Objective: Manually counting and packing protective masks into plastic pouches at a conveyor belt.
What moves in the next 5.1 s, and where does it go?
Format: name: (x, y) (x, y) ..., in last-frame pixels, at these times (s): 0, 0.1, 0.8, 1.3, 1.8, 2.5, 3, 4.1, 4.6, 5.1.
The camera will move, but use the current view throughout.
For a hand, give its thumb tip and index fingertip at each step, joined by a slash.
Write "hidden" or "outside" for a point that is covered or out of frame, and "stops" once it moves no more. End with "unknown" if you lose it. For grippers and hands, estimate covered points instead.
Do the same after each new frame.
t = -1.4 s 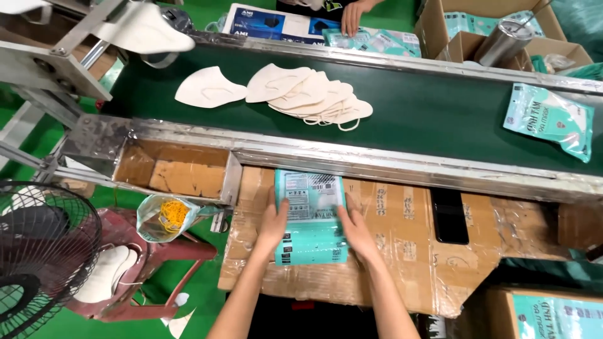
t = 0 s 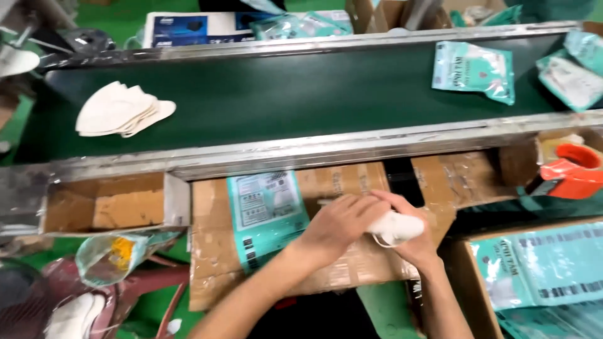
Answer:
stack of white masks: (390, 224) (391, 213) (377, 215) (378, 218) (356, 210) (299, 241) (302, 233) (317, 261) (314, 254) hidden
teal plastic mask pouch: (268, 217) (268, 217) (268, 217) (268, 217) (259, 211) (255, 199) (258, 210) (317, 255) (310, 246) (389, 96)
stack of white masks: (121, 110) (121, 110) (121, 110) (121, 110) (121, 110) (121, 110) (121, 110) (121, 110) (121, 110) (227, 100)
left hand: (360, 226)/(379, 204) (372, 244)/(365, 189) (373, 242)/(349, 188) (365, 230)/(347, 196) (262, 233)/(265, 224) (275, 237)/(273, 229) (291, 236)/(279, 223) (276, 238)/(272, 232) (295, 237)/(293, 232) (260, 121)/(256, 94)
right hand: (381, 223)/(395, 188) (381, 231)/(390, 201) (370, 239)/(407, 192) (381, 235)/(384, 212) (372, 211)/(372, 200) (303, 231)/(307, 224) (318, 230)/(327, 211) (353, 218)/(351, 214) (324, 233)/(327, 228) (347, 181)/(355, 161)

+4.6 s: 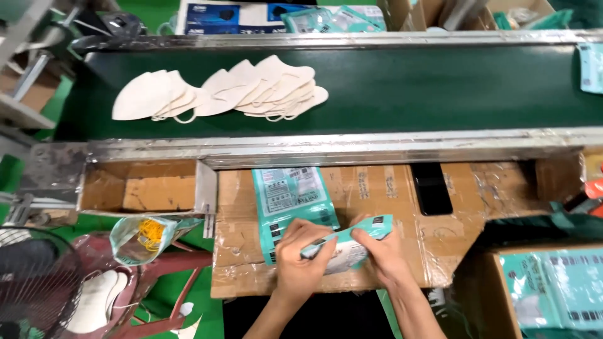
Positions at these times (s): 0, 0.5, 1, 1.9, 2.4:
teal plastic mask pouch: (347, 245) (443, 96) stops
stack of white masks: (262, 89) (257, 94) (410, 232) (399, 222) (322, 218)
left hand: (330, 235)/(329, 229) (294, 116)/(292, 88) (395, 254)/(375, 193) (327, 233)/(328, 218) (296, 218)/(301, 206)
right hand: (357, 233)/(359, 228) (386, 182)/(397, 161) (401, 241)/(412, 211) (412, 223)/(407, 212) (340, 205)/(334, 196)

